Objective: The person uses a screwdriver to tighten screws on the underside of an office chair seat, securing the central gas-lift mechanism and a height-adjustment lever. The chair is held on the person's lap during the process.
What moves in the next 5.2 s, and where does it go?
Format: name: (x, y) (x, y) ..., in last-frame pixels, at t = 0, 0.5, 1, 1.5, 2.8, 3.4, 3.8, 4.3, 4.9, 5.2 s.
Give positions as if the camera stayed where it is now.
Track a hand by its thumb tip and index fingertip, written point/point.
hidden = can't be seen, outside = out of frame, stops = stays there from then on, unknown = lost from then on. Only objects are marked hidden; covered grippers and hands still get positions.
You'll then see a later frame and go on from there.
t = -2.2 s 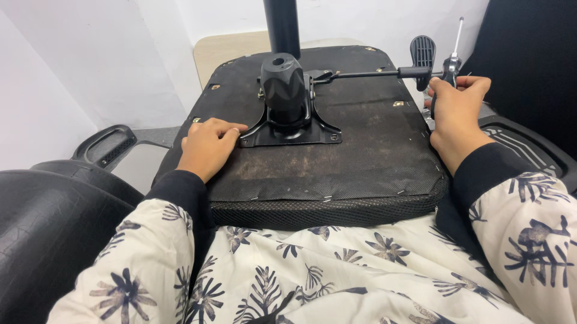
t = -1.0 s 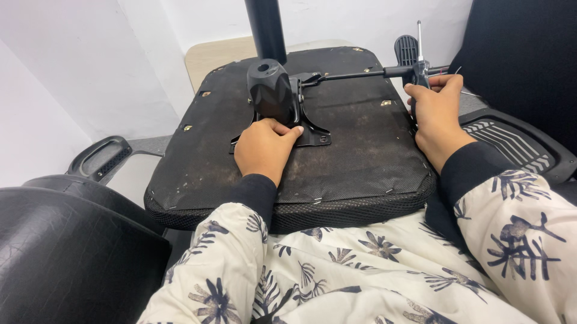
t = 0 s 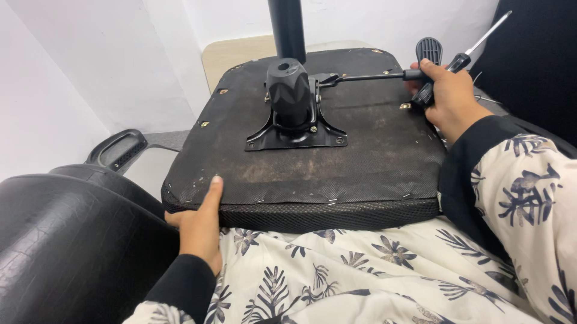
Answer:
black office chair seat with gas-lift mechanism: (307, 137) (299, 134) (314, 130) (325, 131) (337, 132) (333, 132) (327, 128) stops
black-handled screwdriver: (457, 65) (468, 89) (487, 93) (507, 124) (566, 163) (492, 126) (493, 127) (488, 127) (481, 126) (470, 127)
left hand: (217, 186)/(168, 211) (198, 141)/(168, 160) (216, 124)/(214, 137) (261, 141)/(214, 148) (229, 141)/(231, 142) (329, 152)/(329, 136) (374, 141)/(372, 140) (344, 153)/(345, 152) (301, 171)/(314, 139) (338, 184)/(352, 140)
right hand: (428, 60)/(426, 65) (431, 85)/(428, 88) (458, 92)/(462, 97) (492, 109)/(498, 104) (508, 157)/(510, 173) (455, 138)/(463, 138) (456, 135)/(463, 138) (452, 139)/(454, 142) (449, 138)/(455, 141) (444, 140)/(449, 143)

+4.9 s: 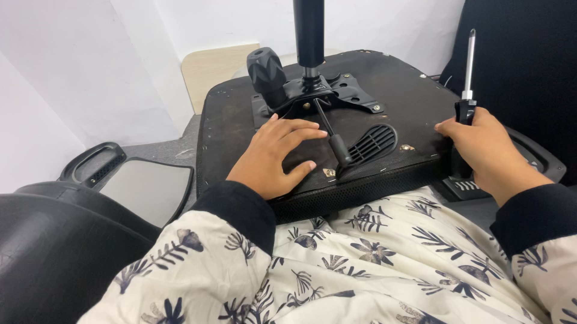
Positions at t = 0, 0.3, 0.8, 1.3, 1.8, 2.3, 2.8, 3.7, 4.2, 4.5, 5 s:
black-handled screwdriver: (465, 111) (456, 113) (457, 111) (420, 99) (371, 106) (335, 99) (336, 100) (342, 100) stops
left hand: (314, 169)/(327, 135) (356, 177)/(362, 133) (387, 172)/(389, 126) (311, 129)/(286, 88) (339, 150)/(340, 135) (339, 148)/(331, 151) (340, 150)/(332, 153) (340, 149)/(345, 149) (338, 149)/(341, 148) (339, 155)/(341, 151) (339, 157)/(338, 153)
right hand: (439, 125)/(443, 127) (434, 127)/(438, 130) (435, 124)/(438, 128) (415, 106)/(428, 71) (398, 91)/(392, 73) (328, 64)/(322, 34) (328, 66)/(321, 33) (324, 50)/(333, 29) (335, 45)/(342, 4) (317, 56)/(348, 14) (324, 53)/(337, 17)

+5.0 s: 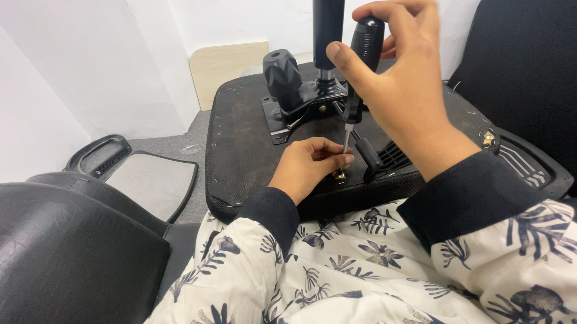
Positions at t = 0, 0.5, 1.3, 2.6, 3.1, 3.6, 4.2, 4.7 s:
left hand: (348, 159)/(347, 155) (343, 152)/(351, 150) (345, 151)/(352, 151) (349, 159)/(345, 161) (350, 163)/(339, 163) (349, 163)/(335, 161) (343, 154)/(348, 150) (348, 160)/(343, 154)
right hand: (342, 55)/(357, 19) (351, 51)/(346, 4) (357, 45)/(353, 15) (349, 47)/(352, 18) (345, 60)/(360, 20) (361, 44)/(352, 19) (349, 56)/(363, 17) (345, 54)/(371, 12)

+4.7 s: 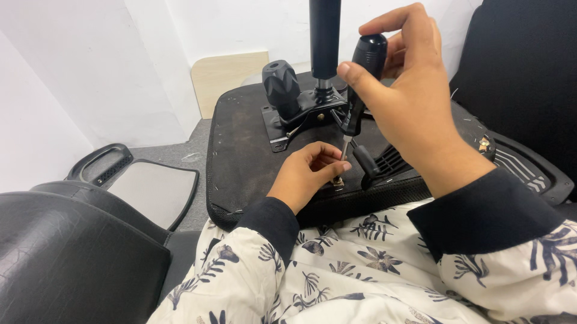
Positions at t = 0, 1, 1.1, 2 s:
right hand: (340, 66)/(364, 26) (349, 70)/(359, 22) (364, 66)/(363, 23) (356, 65)/(348, 28)

